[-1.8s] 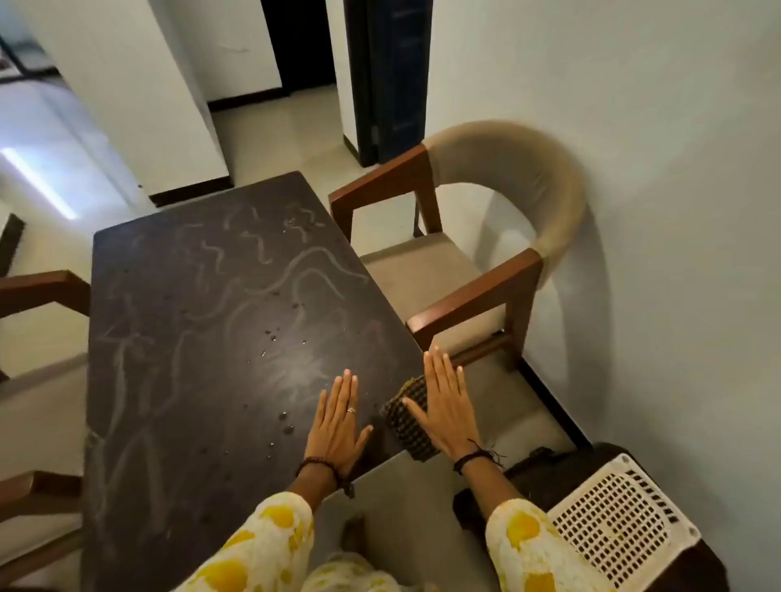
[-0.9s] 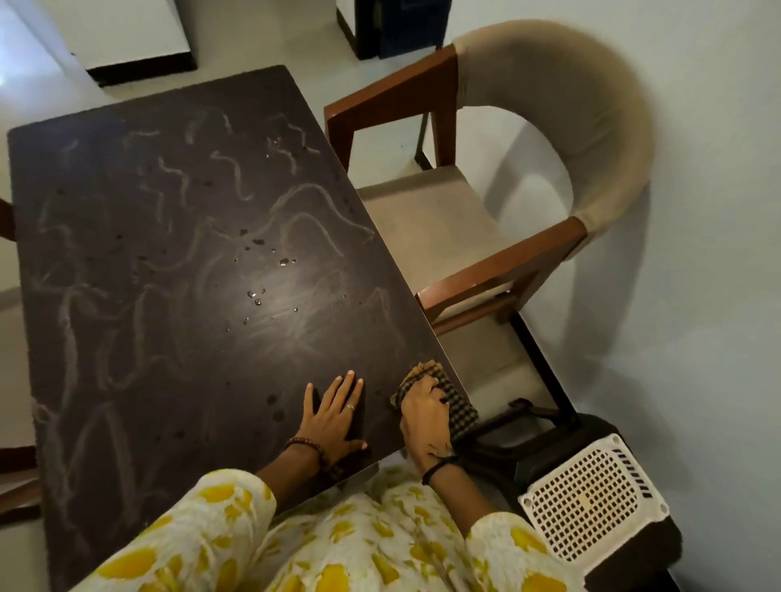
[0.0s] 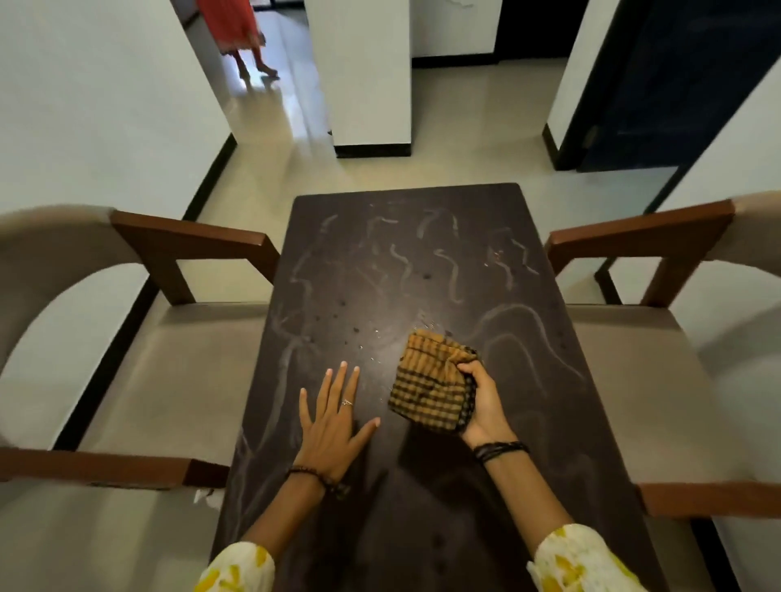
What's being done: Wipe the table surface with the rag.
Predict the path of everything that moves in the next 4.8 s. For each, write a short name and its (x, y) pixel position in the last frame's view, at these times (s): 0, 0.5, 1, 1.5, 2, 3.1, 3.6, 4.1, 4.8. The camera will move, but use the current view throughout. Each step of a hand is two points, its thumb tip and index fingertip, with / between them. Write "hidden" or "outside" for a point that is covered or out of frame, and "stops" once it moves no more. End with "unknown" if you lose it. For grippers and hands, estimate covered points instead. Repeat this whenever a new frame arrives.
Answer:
checkered brown and black rag: (433, 381) (331, 234) (309, 205) (303, 207) (342, 199) (413, 200) (371, 216) (492, 201) (497, 192)
left hand: (380, 417)/(355, 366) (301, 274)/(284, 254) (296, 248)/(282, 232) (295, 247)/(282, 231) (298, 246)/(293, 232) (299, 245)/(288, 229) (318, 242)/(302, 220) (419, 239)/(407, 218) (412, 240)/(402, 220)
right hand: (455, 366)/(438, 356) (341, 233)/(339, 226) (293, 222)/(291, 201) (287, 220)/(290, 194) (328, 196)/(337, 182) (404, 197)/(416, 183) (355, 216)/(357, 199) (478, 198)/(489, 186) (480, 187)/(487, 174)

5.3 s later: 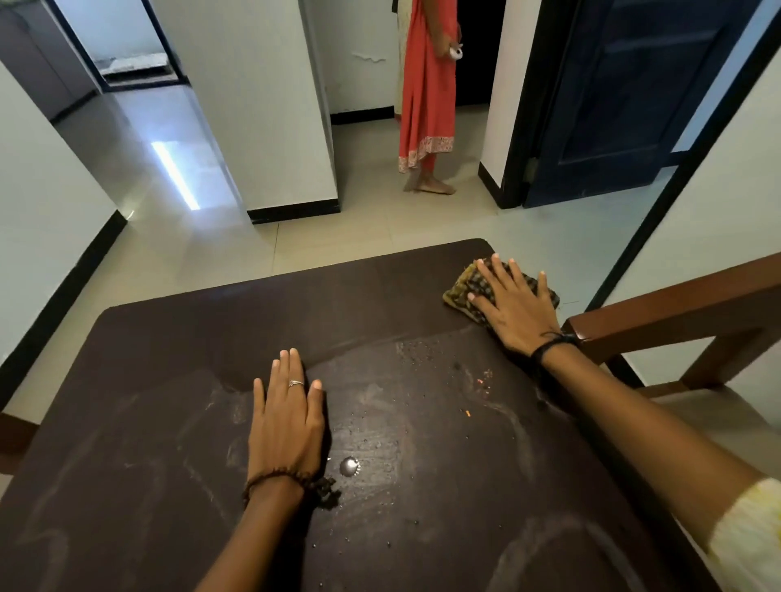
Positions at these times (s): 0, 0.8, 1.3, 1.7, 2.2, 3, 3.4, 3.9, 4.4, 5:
checkered brown and black rag: (498, 293) (421, 293) (345, 308) (299, 311) (215, 299) (72, 428) (68, 416) (107, 431) (188, 388) (296, 371)
left hand: (314, 374)/(288, 342) (315, 376)/(291, 332) (105, 450)/(85, 411) (77, 452)/(46, 428) (88, 450)/(28, 424) (29, 522)/outside (7, 564)/outside (24, 552)/outside (32, 546)/outside (71, 540)/(53, 493)
right hand: (474, 291)/(481, 256) (387, 295)/(398, 258) (294, 312)/(326, 273) (262, 320)/(277, 283) (167, 306)/(194, 273) (8, 481)/(9, 422) (1, 463)/(14, 402) (50, 471)/(57, 412) (130, 401)/(160, 351) (253, 383)/(270, 338)

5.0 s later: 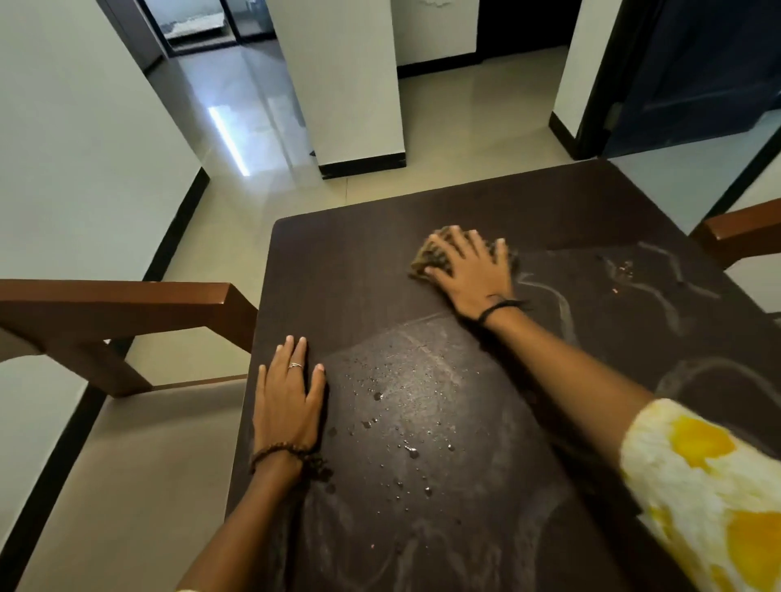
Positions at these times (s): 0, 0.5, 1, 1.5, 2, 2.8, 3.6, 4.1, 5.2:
checkered brown and black rag: (459, 259) (487, 277) (602, 230) (676, 261) (675, 245) (608, 264) (377, 304) (480, 285) (283, 311)
left hand: (320, 359)/(298, 331) (386, 354)/(364, 312) (554, 346)/(507, 302) (559, 348)/(513, 309) (562, 351)/(505, 312) (448, 363)/(426, 318) (268, 418)/(250, 393) (261, 416)/(236, 395) (250, 442)/(207, 400)
right hand: (426, 265)/(433, 233) (448, 289)/(455, 251) (572, 237)/(575, 206) (636, 268)/(644, 233) (644, 239)/(655, 209) (578, 261)/(591, 225) (349, 319)/(345, 284) (445, 292)/(460, 255) (254, 332)/(248, 298)

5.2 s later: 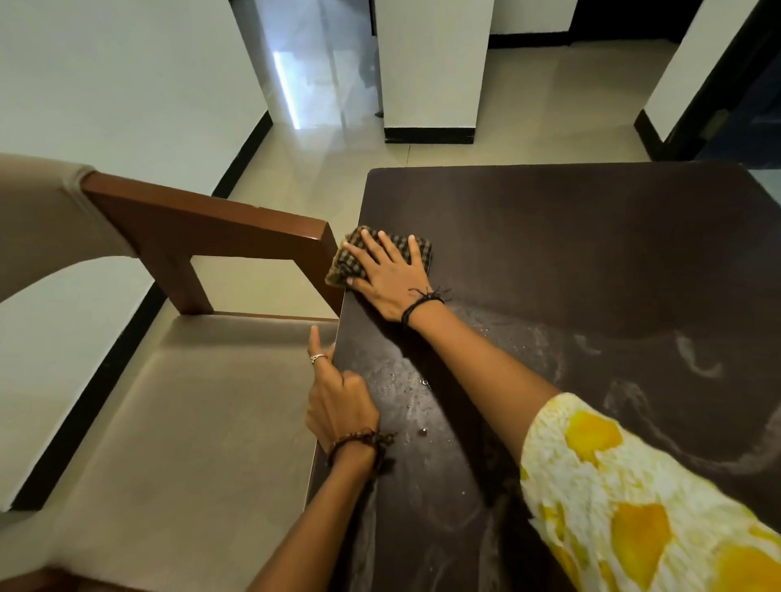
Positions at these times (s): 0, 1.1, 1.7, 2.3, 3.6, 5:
checkered brown and black rag: (378, 259) (371, 327) (565, 326) (481, 342) outside outside
left hand: (340, 375)/(305, 327) (364, 431)/(322, 396) (366, 434)/(332, 395) (365, 436)/(334, 398) (662, 474)/(637, 424) (657, 464)/(630, 415)
right hand: (349, 273)/(346, 240) (331, 352)/(330, 309) (524, 315)/(548, 285) (448, 354)/(451, 312) (751, 343)/(777, 309) outside

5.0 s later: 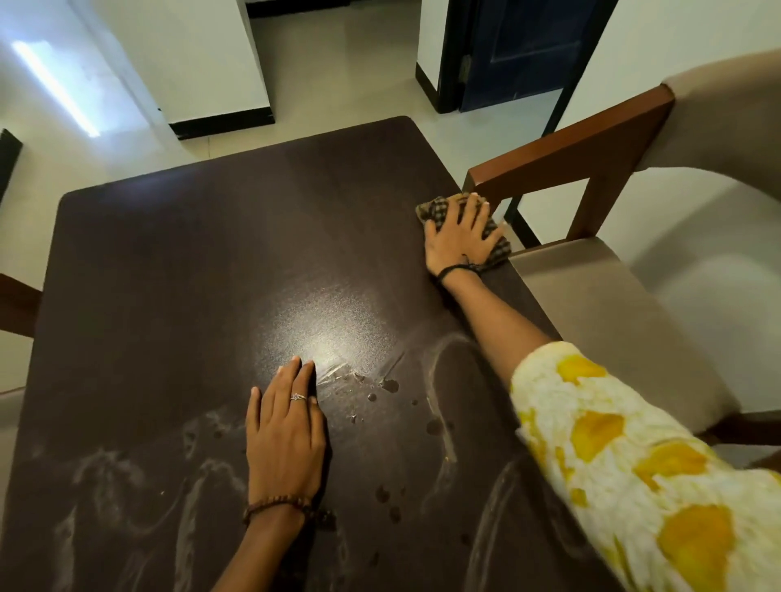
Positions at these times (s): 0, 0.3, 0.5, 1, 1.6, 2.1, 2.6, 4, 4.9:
checkered brown and black rag: (464, 231) (336, 281) (399, 266) (377, 287) (411, 268) (207, 349) (265, 317) (127, 370) (220, 307)
left hand: (311, 395)/(307, 361) (312, 395)/(307, 358) (305, 396)/(305, 357) (303, 387)/(287, 343) (73, 501)/(57, 470) (57, 518)/(53, 480) (53, 517)/(57, 474) (37, 522)/(21, 475) (58, 518)/(60, 463)
right hand: (429, 224)/(453, 199) (305, 299)/(309, 260) (372, 276)/(374, 244) (342, 293)/(355, 255) (375, 261)/(398, 233) (179, 369)/(177, 328) (227, 334)/(247, 300) (104, 406)/(96, 368) (186, 312)/(197, 280)

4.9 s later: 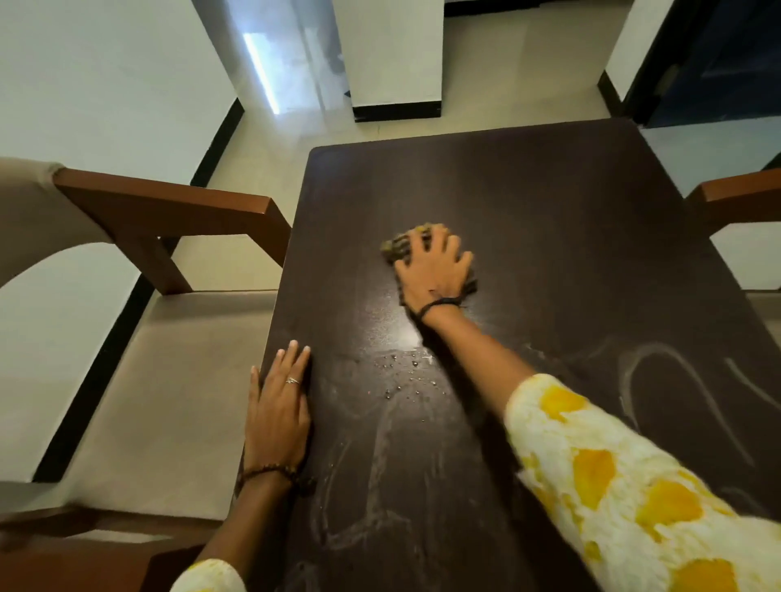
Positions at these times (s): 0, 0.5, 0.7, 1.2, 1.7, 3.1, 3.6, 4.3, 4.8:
checkered brown and black rag: (427, 261) (489, 287) (508, 289) (628, 309) (726, 317) (729, 372) (559, 381) (436, 382) (571, 361)
left hand: (297, 383)/(303, 345) (388, 388)/(401, 359) (506, 395)/(507, 357) (524, 389)/(516, 354) (533, 386)/(520, 348) (403, 421)/(403, 383) (392, 431)/(386, 393) (379, 428)/(363, 391) (376, 426)/(358, 391)
right hand: (403, 258)/(414, 235) (458, 282)/(472, 255) (482, 291)/(490, 259) (592, 309)/(614, 281) (688, 307)/(719, 277) (694, 361)/(733, 340) (520, 389)/(545, 360) (393, 403)/(416, 367) (531, 360)/(568, 339)

